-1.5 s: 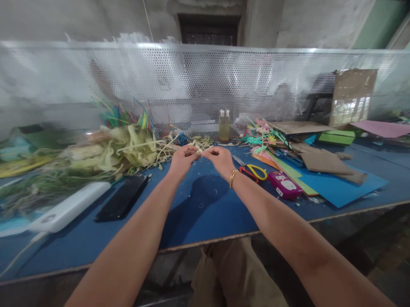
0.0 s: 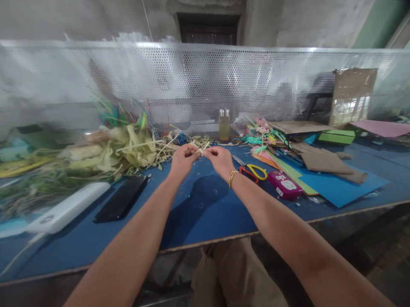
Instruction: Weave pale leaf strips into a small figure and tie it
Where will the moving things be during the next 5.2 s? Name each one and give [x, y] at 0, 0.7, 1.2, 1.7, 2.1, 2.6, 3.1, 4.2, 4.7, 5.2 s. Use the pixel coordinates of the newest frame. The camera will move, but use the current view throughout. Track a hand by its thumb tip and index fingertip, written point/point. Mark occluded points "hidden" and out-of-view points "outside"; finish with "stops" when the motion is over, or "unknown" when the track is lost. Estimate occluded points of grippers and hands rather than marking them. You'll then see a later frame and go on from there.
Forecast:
right hand: [203, 153]/[204, 155] [205, 154]/[207, 158] [206, 156]/[209, 160] [207, 155]/[211, 158] [208, 156]/[213, 158] [208, 155]/[212, 157] [205, 154]/[207, 158] [207, 155]/[212, 158] [205, 150]/[208, 155] [205, 148]/[212, 147]

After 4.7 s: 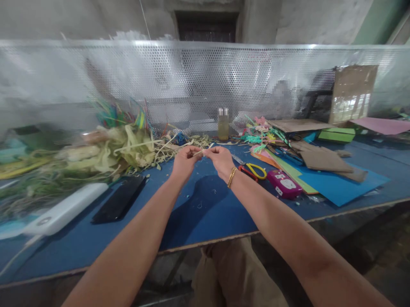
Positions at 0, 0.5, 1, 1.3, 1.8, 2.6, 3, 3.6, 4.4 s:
left hand: [204, 155]/[201, 152] [204, 155]/[202, 152] [202, 153]/[199, 151] [204, 155]/[200, 152] [204, 153]/[200, 152] [202, 155]/[200, 152] [205, 160]/[204, 156] [208, 157]/[203, 160] [209, 157]/[207, 163]
right hand: [203, 150]/[206, 154] [203, 148]/[210, 146] [203, 152]/[203, 149] [203, 152]/[202, 150] [201, 150]/[205, 153] [204, 147]/[206, 150] [204, 153]/[207, 155] [203, 149]/[207, 154] [203, 147]/[205, 151]

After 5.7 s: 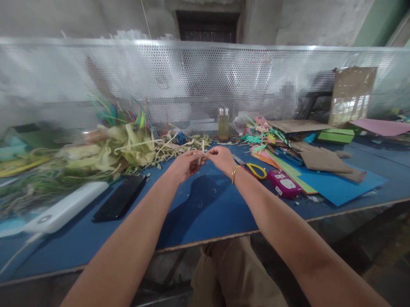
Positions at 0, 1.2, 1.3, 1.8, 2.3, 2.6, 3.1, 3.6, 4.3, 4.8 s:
left hand: [205, 154]/[201, 154] [203, 157]/[198, 153] [203, 155]/[200, 154] [204, 156]/[202, 156] [203, 153]/[201, 156] [205, 155]/[203, 157] [208, 156]/[205, 161] [209, 157]/[208, 159] [208, 156]/[207, 149] [206, 156]/[205, 150]
right hand: [206, 155]/[207, 158] [208, 155]/[208, 157] [207, 156]/[208, 158] [204, 153]/[206, 157] [203, 154]/[205, 156] [203, 155]/[206, 158] [204, 154]/[204, 156] [206, 148]/[207, 151] [209, 147]/[210, 147] [207, 151]/[206, 150]

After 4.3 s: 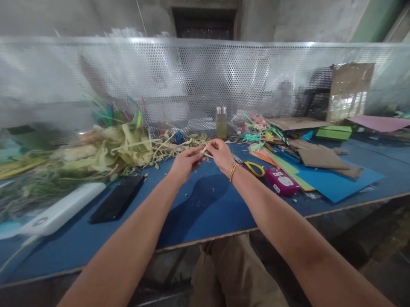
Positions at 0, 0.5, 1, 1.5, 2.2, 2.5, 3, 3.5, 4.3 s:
small woven pale leaf strip figure: [205, 152] [202, 152] [201, 153] [202, 153] [202, 152] [203, 152] [201, 150] [204, 162] [206, 160]
left hand: [206, 155]/[204, 148] [204, 155]/[203, 149] [204, 154]/[202, 151] [204, 154]/[203, 150] [206, 153]/[200, 153] [206, 154]/[202, 152] [202, 154]/[196, 148] [208, 156]/[205, 159] [209, 161]/[208, 162]

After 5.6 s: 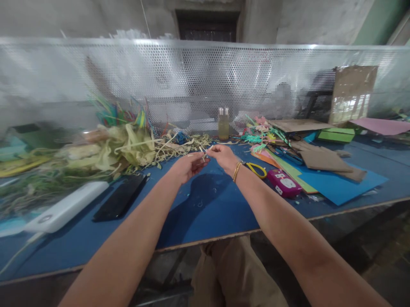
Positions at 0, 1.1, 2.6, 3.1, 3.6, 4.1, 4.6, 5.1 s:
right hand: [205, 151]/[209, 154] [210, 149]/[212, 153] [208, 152]/[209, 156] [211, 145]/[209, 154] [207, 152]/[207, 154] [204, 150]/[206, 154] [206, 149]/[207, 155] [209, 151]/[205, 151]

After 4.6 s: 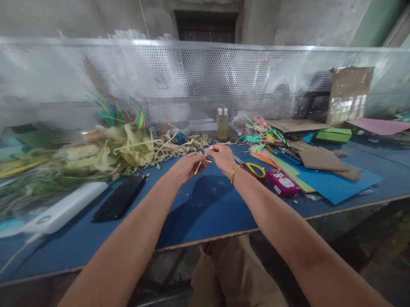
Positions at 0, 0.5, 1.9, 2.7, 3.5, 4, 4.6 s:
small woven pale leaf strip figure: [202, 159] [199, 152] [202, 152] [200, 153] [204, 152] stops
left hand: [208, 159]/[203, 159] [201, 151]/[201, 154] [205, 153]/[202, 154] [207, 157]/[201, 158] [207, 157]/[204, 157] [202, 152]/[201, 151] [206, 153]/[200, 153]
right hand: [205, 149]/[207, 155] [209, 152]/[204, 152] [204, 151]/[205, 154] [206, 150]/[207, 154] [209, 144]/[207, 146] [214, 149]/[207, 143] [204, 148]/[205, 150]

